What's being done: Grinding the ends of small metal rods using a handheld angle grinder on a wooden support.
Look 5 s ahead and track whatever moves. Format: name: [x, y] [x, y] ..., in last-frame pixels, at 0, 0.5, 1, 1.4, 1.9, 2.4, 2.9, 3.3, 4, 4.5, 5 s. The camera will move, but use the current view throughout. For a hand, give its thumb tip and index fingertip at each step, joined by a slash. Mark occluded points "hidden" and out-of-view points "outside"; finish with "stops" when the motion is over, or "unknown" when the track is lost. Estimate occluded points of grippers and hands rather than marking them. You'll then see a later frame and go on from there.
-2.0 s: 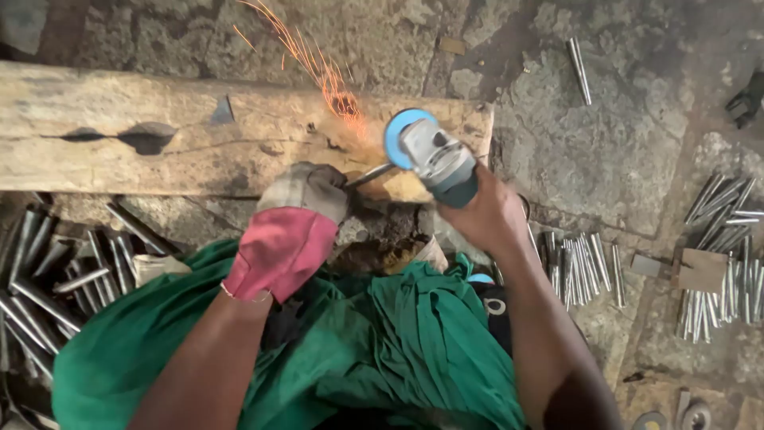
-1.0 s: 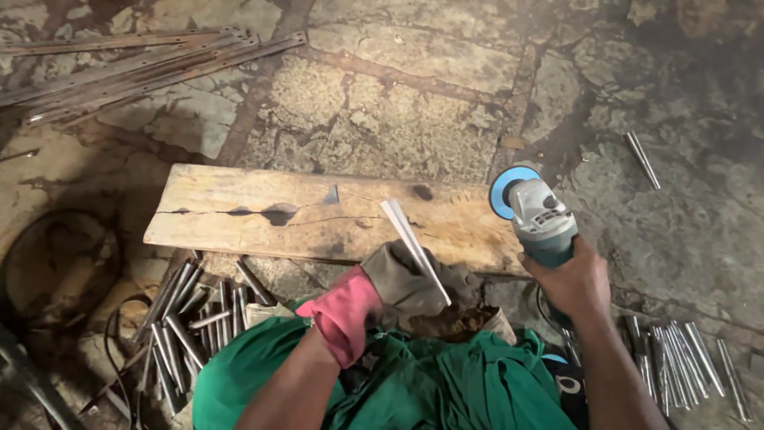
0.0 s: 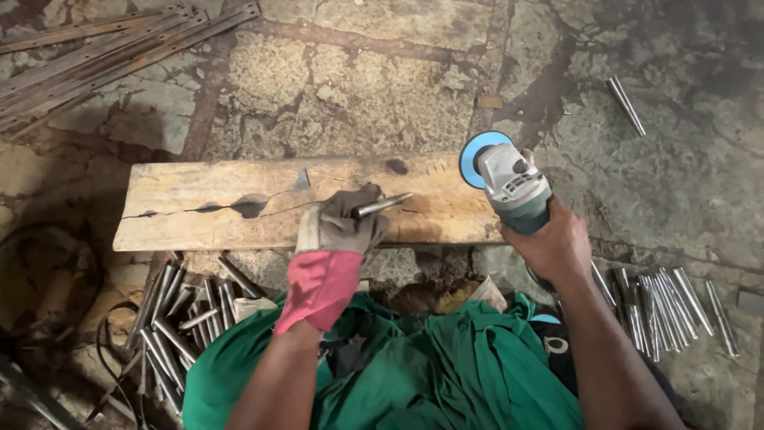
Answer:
angle grinder with blue disc: [514, 186] [511, 188] [508, 199] [494, 209] [488, 207] [499, 212] [472, 224] [486, 215] [478, 220] [487, 212] [486, 224]
small steel rod: [383, 204] [395, 218] [413, 224] [414, 227] [414, 229] stops
left hand: [370, 210]/[352, 199] [370, 236]/[366, 237] [381, 245]/[386, 239] [383, 244]/[388, 229] [382, 244]/[390, 240] [395, 248]/[384, 245] [384, 250]/[377, 247] [360, 271]/[358, 268] [362, 266]/[365, 265] [357, 271]/[364, 270] [363, 268]/[370, 262]
right hand: [502, 229]/[533, 202] [499, 229]/[533, 200] [503, 243]/[532, 209] [492, 255]/[528, 217] [487, 248]/[516, 213] [500, 254]/[525, 216] [480, 265]/[502, 224] [492, 256]/[517, 220] [486, 261]/[512, 217] [489, 252]/[514, 220] [490, 260]/[517, 224]

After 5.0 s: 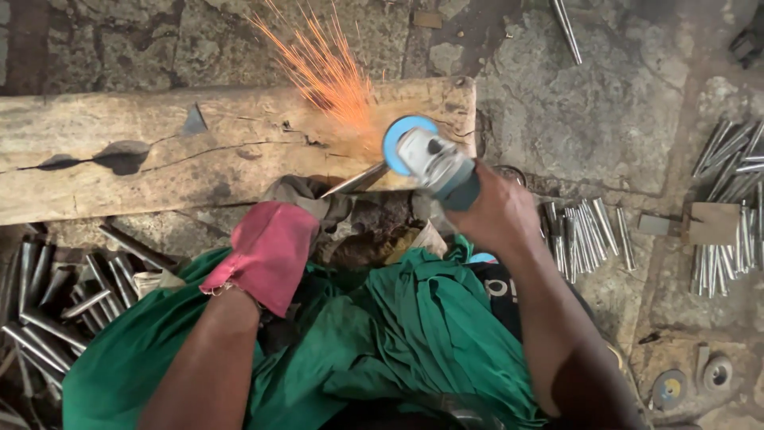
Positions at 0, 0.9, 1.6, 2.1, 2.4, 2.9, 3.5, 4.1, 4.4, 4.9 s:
angle grinder with blue disc: [438, 166] [429, 163] [433, 159] [415, 171] [441, 149] [427, 155] [448, 150] [431, 159] [439, 161] [445, 153]
left hand: [302, 225]/[309, 217] [268, 231]/[268, 230] [257, 218]/[255, 228] [269, 215]/[262, 233] [274, 218]/[269, 232] [294, 180]/[289, 191] [313, 200]/[310, 200] [322, 204]/[321, 204] [313, 202]/[307, 210] [299, 217]/[301, 219]
right hand: [443, 206]/[469, 164] [430, 206]/[462, 156] [438, 202]/[463, 158] [424, 211]/[441, 161] [446, 192]/[468, 150] [429, 197]/[457, 145] [447, 195]/[474, 149] [436, 203]/[460, 156] [444, 207]/[468, 160] [448, 196]/[470, 148]

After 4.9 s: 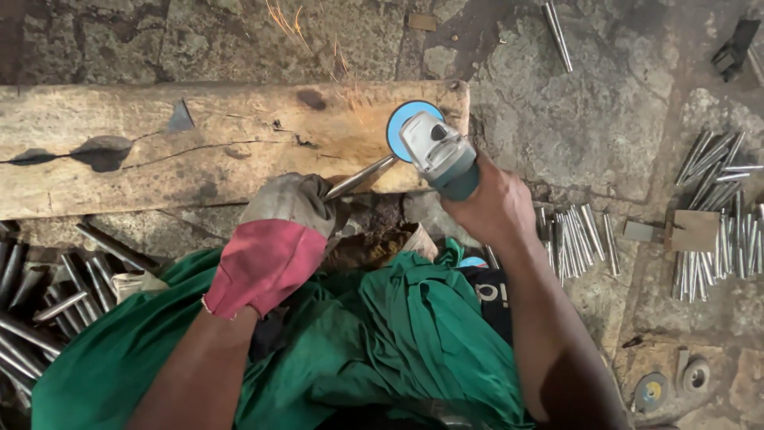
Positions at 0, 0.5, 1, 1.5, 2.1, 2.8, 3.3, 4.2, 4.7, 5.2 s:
angle grinder with blue disc: [442, 154] [416, 167] [436, 150] [457, 151] [435, 148] [440, 152] [433, 163] [463, 145] [452, 152] [440, 153]
small steel rod: [357, 179] [352, 185] [372, 182] [367, 177] stops
left hand: [292, 215]/[294, 217] [305, 213]/[303, 213] [315, 205]/[314, 208] [333, 202]/[328, 200] [330, 206]/[323, 203] [322, 201]/[326, 203] [347, 209]/[329, 208] [324, 202]/[322, 206] [317, 204]/[316, 201] [317, 192]/[320, 196]
right hand: [443, 197]/[467, 150] [420, 212]/[445, 160] [439, 197]/[463, 155] [456, 201]/[484, 154] [435, 195]/[462, 152] [441, 198]/[469, 154] [436, 209]/[467, 164] [465, 191]/[487, 153] [455, 199]/[477, 160] [440, 200]/[466, 157]

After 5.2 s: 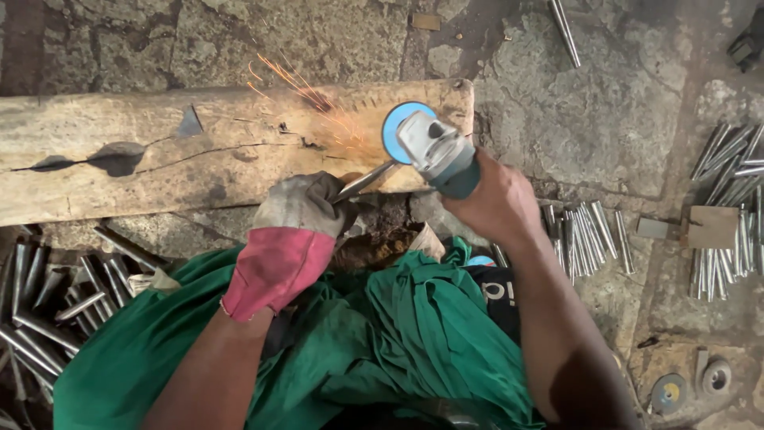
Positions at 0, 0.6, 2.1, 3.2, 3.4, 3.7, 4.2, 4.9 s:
angle grinder with blue disc: [441, 153] [429, 163] [448, 153] [429, 163] [446, 152] [436, 170] [449, 159] [441, 157]
left hand: [319, 194]/[322, 198] [340, 204]/[331, 207] [342, 211]/[336, 209] [338, 227]/[320, 199] [348, 237]/[320, 203] [335, 206]/[329, 191] [331, 214]/[320, 192] [324, 205]/[317, 197]

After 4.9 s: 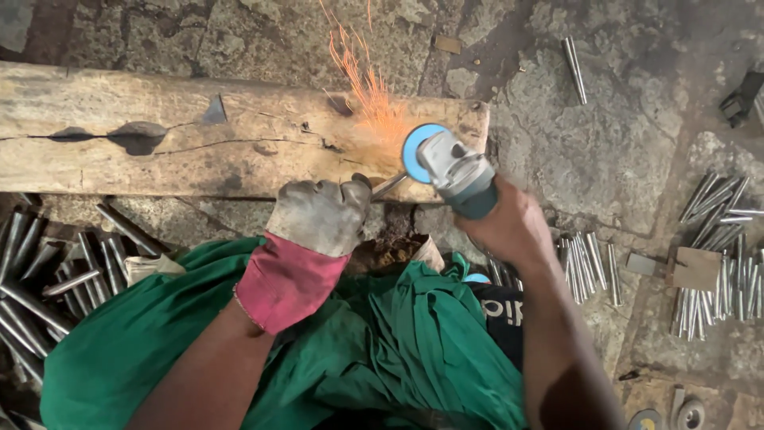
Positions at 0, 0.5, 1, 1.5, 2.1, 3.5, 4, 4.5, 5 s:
angle grinder with blue disc: [458, 173] [465, 164] [435, 175] [469, 161] [443, 174] [457, 171] [463, 167] [452, 168] [437, 184]
small steel rod: [387, 185] [391, 184] [381, 192] [389, 184] [386, 189] [397, 189] [400, 187] [410, 188] [393, 195]
left hand: [345, 209]/[340, 200] [345, 212]/[336, 201] [344, 211]/[342, 199] [340, 215]/[332, 207] [351, 213]/[348, 203] [345, 215]/[342, 213] [352, 214]/[347, 210] [359, 248]/[369, 228] [361, 213]/[357, 199]
right hand: [454, 221]/[481, 181] [461, 209]/[484, 173] [441, 219]/[467, 176] [468, 207]/[493, 171] [447, 219]/[469, 174] [459, 219]/[484, 181] [461, 214]/[485, 181] [451, 215]/[478, 174] [444, 227]/[467, 191]

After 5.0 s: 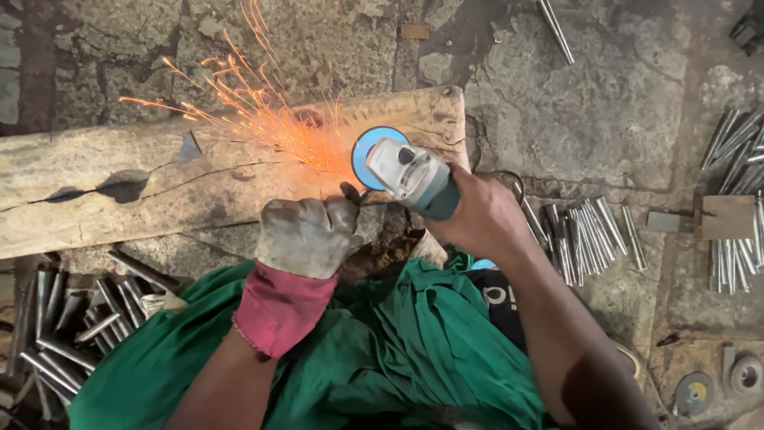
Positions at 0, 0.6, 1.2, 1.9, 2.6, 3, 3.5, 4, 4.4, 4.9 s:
angle grinder with blue disc: [413, 176] [408, 177] [443, 149] [458, 144] [458, 149] [460, 145] [463, 147] [451, 158] [453, 154] [429, 173]
small steel rod: [365, 195] [363, 197] [378, 178] [367, 180] [375, 188] [375, 198] [372, 189] [372, 195] [373, 194] [362, 199]
left hand: [336, 218]/[329, 204] [332, 216]/[329, 211] [337, 229]/[332, 222] [318, 216]/[321, 198] [344, 225]/[342, 213] [331, 236]/[326, 218] [334, 231]/[333, 220] [340, 223]/[346, 217] [335, 224]/[336, 225] [338, 230]/[335, 217]
right hand: [425, 219]/[447, 178] [424, 221]/[445, 179] [451, 201]/[476, 155] [458, 193]/[484, 152] [456, 196]/[485, 151] [458, 196]/[488, 151] [459, 196]/[488, 152] [453, 207]/[479, 160] [454, 205]/[481, 158] [439, 219]/[462, 177]

